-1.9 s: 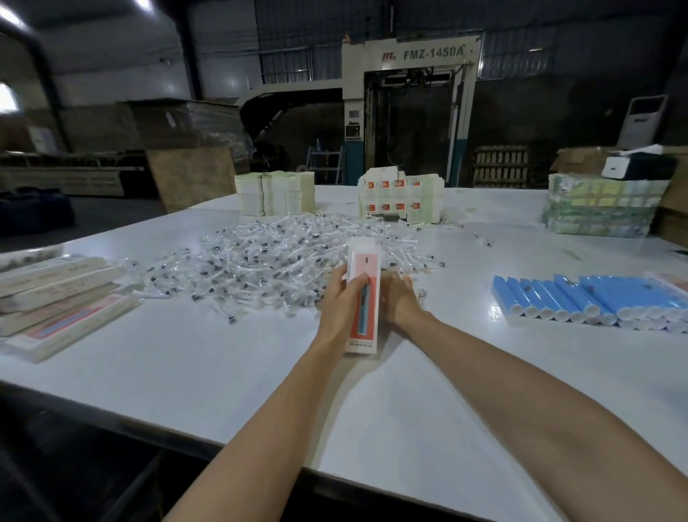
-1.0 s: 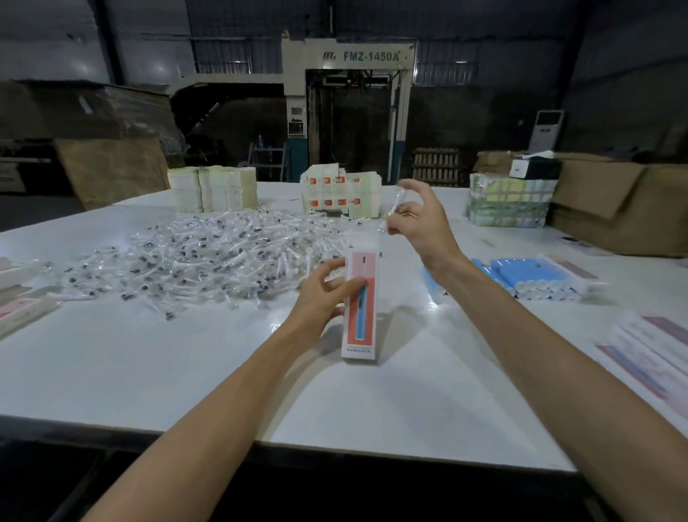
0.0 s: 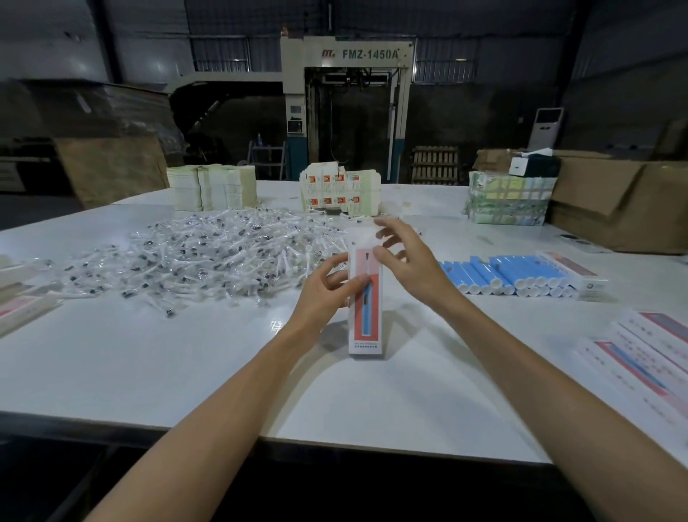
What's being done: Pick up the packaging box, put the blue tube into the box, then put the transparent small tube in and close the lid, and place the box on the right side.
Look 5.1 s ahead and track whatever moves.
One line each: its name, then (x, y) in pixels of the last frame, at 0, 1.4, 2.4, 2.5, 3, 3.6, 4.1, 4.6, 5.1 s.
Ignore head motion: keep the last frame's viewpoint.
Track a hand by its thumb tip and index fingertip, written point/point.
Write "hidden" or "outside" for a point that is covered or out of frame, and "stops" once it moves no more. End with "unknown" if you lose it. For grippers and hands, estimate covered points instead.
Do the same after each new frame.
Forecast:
pink and white packaging box: (365, 300) (380, 324) (378, 319) (378, 320) (383, 332) (377, 320) (367, 287) (556, 264) outside
left hand: (367, 271)/(353, 253) (384, 289)/(378, 261) (385, 286)/(369, 249) (383, 287)/(371, 248) (392, 299)/(384, 264) (380, 284)/(368, 258) (373, 287)/(350, 270) (391, 312)/(389, 295) (387, 316)/(398, 308)
right hand: (377, 247)/(373, 226) (401, 258)/(391, 256) (400, 261)/(387, 261) (398, 263)/(386, 261) (396, 273)/(390, 277) (386, 269)/(378, 264) (356, 297)/(363, 273) (532, 272)/(525, 241) outside

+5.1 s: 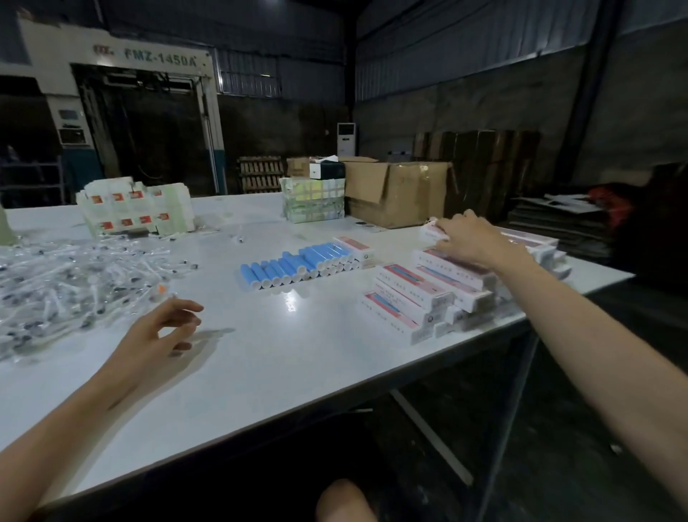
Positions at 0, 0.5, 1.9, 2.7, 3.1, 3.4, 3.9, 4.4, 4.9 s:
pink and white packaging box: (457, 241) (468, 252) hidden hidden hidden hidden hidden hidden hidden
pink and white packaging box: hidden hidden outside (70, 311) (136, 297) (125, 301) (125, 310) (140, 313) (142, 313)
blue tube: hidden hidden (242, 274) (242, 274) (240, 272) (239, 271) (243, 305) (210, 246) (181, 216)
left hand: (193, 325)/(202, 314) (192, 327)/(200, 314) outside (109, 311)/(83, 314) (187, 299)/(163, 295) (179, 299)/(159, 302) (158, 294)/(156, 302) (171, 301)/(160, 301) (175, 300)/(163, 300)
right hand: (436, 243)/(439, 230) (391, 238)/(387, 230) (147, 313)/(144, 321) (167, 301)/(162, 309) (239, 272)/(240, 266) (254, 286)/(246, 278) (256, 305)/(258, 299) (215, 248)/(213, 256) (167, 220)/(190, 206)

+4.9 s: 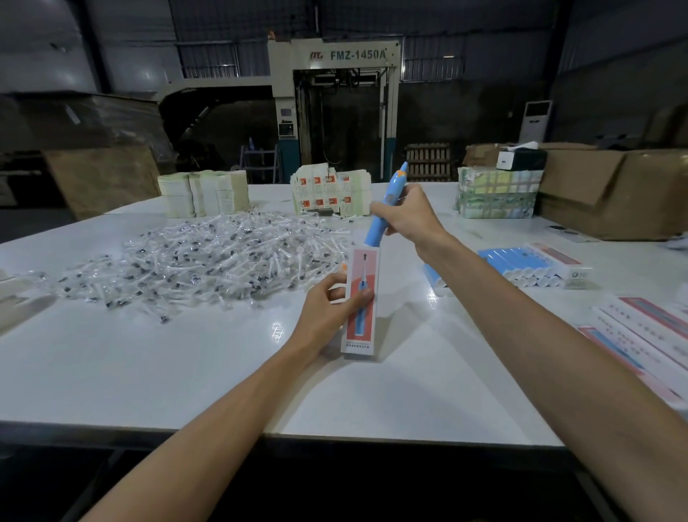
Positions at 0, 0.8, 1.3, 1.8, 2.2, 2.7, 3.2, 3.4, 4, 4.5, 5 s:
pink and white packaging box: (361, 300) (337, 286) (316, 280) (327, 283) (339, 289) (347, 293) (356, 296) (357, 293) (358, 297) (363, 300) (373, 307)
small transparent tube: hidden hidden hidden hidden (359, 265) (388, 234) (360, 203) (351, 223) hidden hidden hidden
left hand: (369, 286)/(356, 282) (337, 268)/(333, 265) (314, 265)/(308, 261) (327, 265)/(321, 261) (338, 271)/(329, 267) (347, 275)/(338, 269) (357, 279)/(344, 268) (359, 280)/(344, 268) (363, 279)/(331, 247) (373, 280)/(354, 235) (379, 289)/(360, 259)
right hand: (372, 207)/(391, 195) (382, 235)/(374, 228) (298, 283)/(306, 301) (335, 307)/(328, 284) (346, 266)/(348, 261) (383, 239)/(384, 239) (358, 198)/(362, 178) (346, 218)/(350, 213) (362, 260)/(368, 239) (373, 257)/(369, 248) (380, 257)/(375, 264)

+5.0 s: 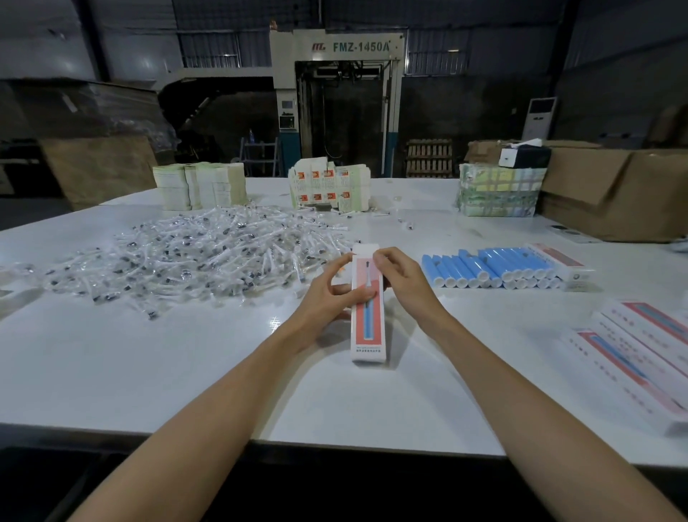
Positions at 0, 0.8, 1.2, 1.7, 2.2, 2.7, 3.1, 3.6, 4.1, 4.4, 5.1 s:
pink and white packaging box: (368, 308) (364, 311) (364, 315) (369, 305) (372, 309) (372, 313) (374, 314) (373, 320) (374, 318) (374, 317) (372, 327)
left hand: (374, 289)/(356, 257) (377, 291)/(360, 256) (379, 290)/(365, 257) (380, 283)/(360, 245) (385, 287)/(362, 242) (381, 286)/(362, 237) (384, 291)/(366, 248) (385, 294)/(366, 254) (384, 292)/(365, 253) (383, 289)/(368, 255) (366, 272)/(359, 274)
right hand: (376, 256)/(371, 263) (393, 255)/(378, 249) (396, 257)/(388, 252) (391, 233)/(377, 240) (392, 247)/(383, 247) (379, 257)/(373, 248) (385, 250)/(377, 252) (382, 254)/(377, 259) (379, 259)/(375, 259) (381, 259)/(375, 259) (374, 269)/(370, 275)

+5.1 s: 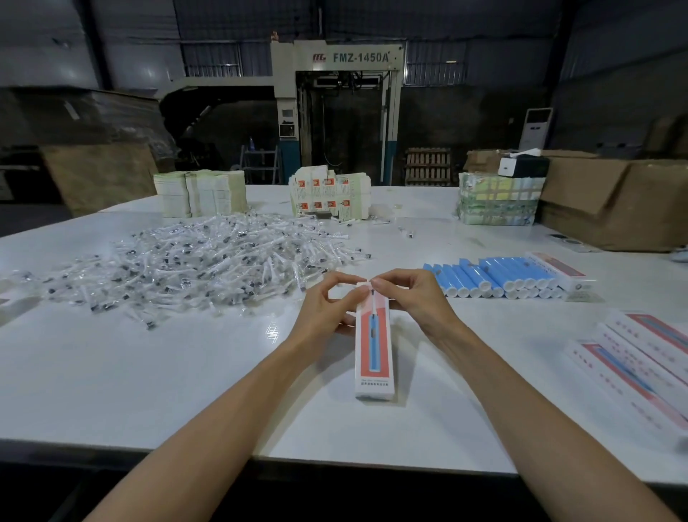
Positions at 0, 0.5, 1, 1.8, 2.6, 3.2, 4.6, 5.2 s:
pink and white packaging box: (374, 339) (365, 297) (536, 265) outside hidden hidden hidden hidden
pink and white packaging box: hidden hidden hidden hidden hidden outside (328, 298) (363, 307)
left hand: (368, 283)/(361, 284) (353, 278)/(344, 277) (364, 299)/(367, 293) (360, 309)/(371, 306) (311, 290)/(316, 287) outside (321, 330)/(312, 315) (383, 293)/(379, 300)
right hand: (375, 279)/(371, 285) (357, 313)/(359, 268) (509, 269)/(519, 244) (610, 286)/(627, 281) (364, 294)/(359, 309) (341, 296)/(342, 312) (342, 281)/(365, 278) (388, 266)/(394, 266)

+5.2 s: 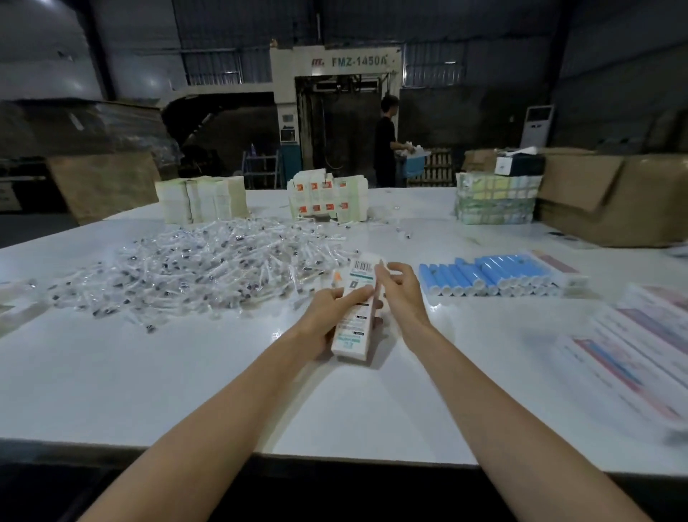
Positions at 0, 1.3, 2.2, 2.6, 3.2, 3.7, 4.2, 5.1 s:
pink and white packaging box: (357, 307) (358, 305) (359, 309) (322, 291) (346, 301) (355, 308) stops
blue tube: (428, 280) (427, 226) (375, 229) hidden hidden hidden hidden hidden
small transparent tube: (377, 313) (377, 313) (377, 313) (377, 313) (384, 299) (377, 215) (351, 234) hidden
left hand: (375, 293)/(372, 300) (360, 288)/(371, 285) (367, 287)/(371, 278) (324, 272)/(329, 269) (349, 285)/(352, 278) (362, 289)/(364, 281) (363, 289)/(365, 280) (364, 283)/(344, 246)
right hand: (380, 266)/(387, 266) (417, 232)/(417, 229) (365, 242)/(379, 252) (395, 243)/(395, 244) (396, 307)/(387, 301) (376, 215)/(394, 181) (347, 240)/(349, 240) (364, 273)/(369, 247)

